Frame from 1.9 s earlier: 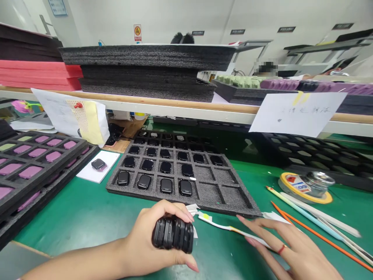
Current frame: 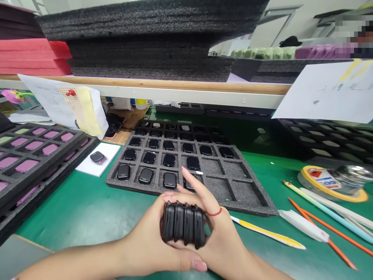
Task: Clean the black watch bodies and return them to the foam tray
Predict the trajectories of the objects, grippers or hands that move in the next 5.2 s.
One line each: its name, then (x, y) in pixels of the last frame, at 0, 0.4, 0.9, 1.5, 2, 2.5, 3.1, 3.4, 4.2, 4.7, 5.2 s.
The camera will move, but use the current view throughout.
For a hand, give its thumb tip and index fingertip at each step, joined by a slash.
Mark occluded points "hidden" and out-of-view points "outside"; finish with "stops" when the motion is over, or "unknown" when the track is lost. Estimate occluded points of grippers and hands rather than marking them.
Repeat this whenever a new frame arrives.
black watch body: (199, 226) (198, 229) (202, 234) (195, 231) (195, 232) (187, 217) (182, 219) (183, 220) (184, 222) (178, 210) (181, 219)
black watch body: (189, 224) (188, 225) (191, 231) (185, 230) (185, 231) (175, 208) (167, 207) (168, 207) (168, 209) (166, 201) (164, 219)
black watch body: (179, 222) (178, 223) (181, 229) (174, 231) (174, 233) (164, 208) (159, 204) (159, 203) (160, 203) (158, 202) (157, 222)
black watch body: (169, 222) (169, 222) (170, 227) (164, 233) (164, 235) (154, 210) (151, 207) (151, 206) (152, 207) (151, 206) (151, 212)
left hand: (209, 275)/(190, 206) (204, 253)/(191, 206) outside/(194, 212) (197, 253)/(197, 216) (200, 254)/(197, 216) (184, 227)/(192, 206) (168, 205)/(195, 212) (165, 201)/(196, 212) (168, 203)/(191, 206) (171, 198)/(180, 200) (168, 193)/(190, 212)
right hand: (166, 233)/(184, 168) (169, 235)/(182, 175) (171, 238)/(186, 177) (170, 265)/(170, 189) (169, 250)/(167, 197) (190, 256)/(194, 224) (190, 233)/(192, 197) (183, 234)/(185, 198) unknown

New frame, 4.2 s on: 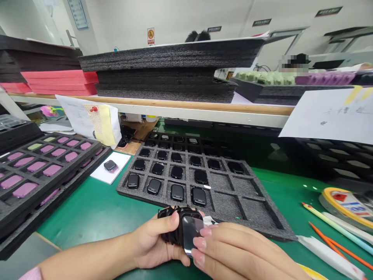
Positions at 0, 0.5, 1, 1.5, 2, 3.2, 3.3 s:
black watch body: (192, 233) (186, 221) (189, 230) (217, 198) hidden (228, 201) (228, 201)
black watch body: (177, 219) (174, 211) (173, 227) (184, 223) (186, 228) (186, 230) (186, 231)
black watch body: (169, 212) (167, 211) (166, 230) (173, 220) (174, 229) (173, 231) (173, 232)
black watch body: (162, 215) (161, 214) (161, 219) (166, 218) (167, 229) (165, 232) (166, 233)
left hand: (177, 212)/(199, 219) (180, 208)/(189, 211) (177, 203)/(198, 224) (185, 208)/(192, 213) (182, 199)/(196, 222) (177, 200)/(195, 223) (178, 200)/(194, 225)

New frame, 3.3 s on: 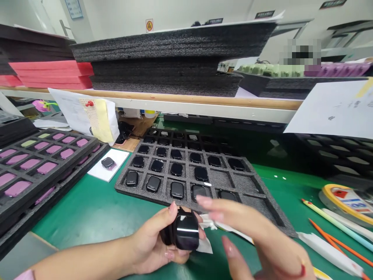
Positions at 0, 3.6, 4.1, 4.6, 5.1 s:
yellow and white toothbrush: (245, 236) hidden hidden (329, 264) outside
black watch body: (187, 231) (197, 243) (199, 246) (201, 251) (209, 275)
black watch body: (173, 233) (181, 230) (183, 230) (185, 236) (192, 264)
black watch body: (166, 233) (170, 229) (172, 230) (175, 233) (184, 260)
thin orange stick: (337, 247) (337, 247) (337, 247) (337, 247) outside
clear protective film: (202, 198) hidden (196, 279) hidden hidden
left hand: (178, 200)/(194, 225) (209, 255)/(204, 242) (210, 256)/(205, 244) (215, 263)/(202, 244) outside/(203, 272)

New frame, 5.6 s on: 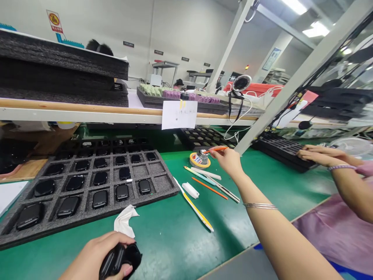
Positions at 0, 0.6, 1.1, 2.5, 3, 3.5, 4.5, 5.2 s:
black watch body: (132, 257) (134, 259) (134, 257) (125, 254) (95, 234) (93, 237) (92, 237) (97, 235)
black watch body: (117, 259) (121, 260) (122, 260) (108, 248) (81, 245) (76, 249) (82, 250) (81, 249)
black watch body: (108, 264) (111, 263) (112, 263) (97, 251) (71, 255) (66, 257) (72, 258) (72, 256)
thin orange stick: (218, 149) (172, 265) (163, 279) (212, 198) (194, 185) stops
clear protective film: hidden hidden hidden (120, 273) (104, 256) (102, 208) (88, 236) hidden
left hand: (129, 263)/(133, 245) (131, 266)/(134, 249) (131, 266)/(134, 250) (129, 250)/(125, 249) (86, 211)/(103, 228) (82, 211)/(105, 223) (84, 211)/(105, 229) (88, 211)/(110, 227)
right hand: (209, 146)/(210, 146) (154, 261)/(155, 266) (153, 266)/(154, 277) (207, 188)/(201, 188) (100, 258)/(96, 243) (126, 211)/(109, 202) (101, 262)/(85, 257) (104, 241)/(88, 216)

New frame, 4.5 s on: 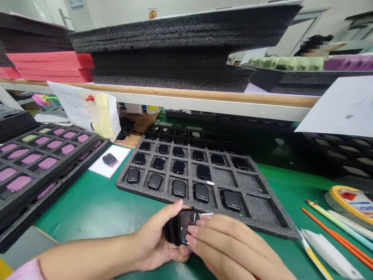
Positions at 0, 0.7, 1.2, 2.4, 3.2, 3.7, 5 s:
black watch body: (188, 227) (193, 230) (266, 208) stops
black watch body: (175, 230) (178, 231) (183, 225) (190, 227) (191, 229) (195, 237) (225, 177)
black watch body: (168, 232) (170, 231) (172, 232) (171, 228) (172, 231) (173, 224) (187, 224)
left hand: (181, 196)/(193, 223) (187, 200)/(200, 225) (191, 208)/(196, 231) (181, 195)/(207, 221) (182, 197)/(203, 223) (188, 242)/(200, 228) (186, 194)/(201, 223)
right hand: (208, 271)/(188, 248) (196, 238)/(190, 207) (270, 213)/(260, 196) (190, 242)/(193, 203) unknown

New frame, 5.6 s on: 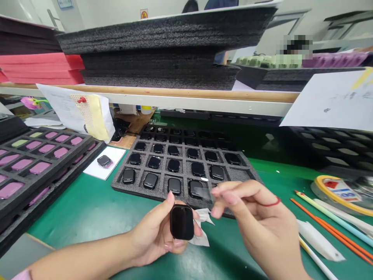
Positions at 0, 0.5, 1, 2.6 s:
black watch body: (182, 222) (183, 223) (182, 224) (198, 168)
clear protective film: (202, 192) (196, 198) hidden hidden
left hand: (176, 188)/(196, 219) (175, 189)/(190, 219) (178, 192)/(190, 220) (202, 223)/(194, 238)
right hand: (224, 189)/(223, 203) (213, 219)/(201, 218) unknown

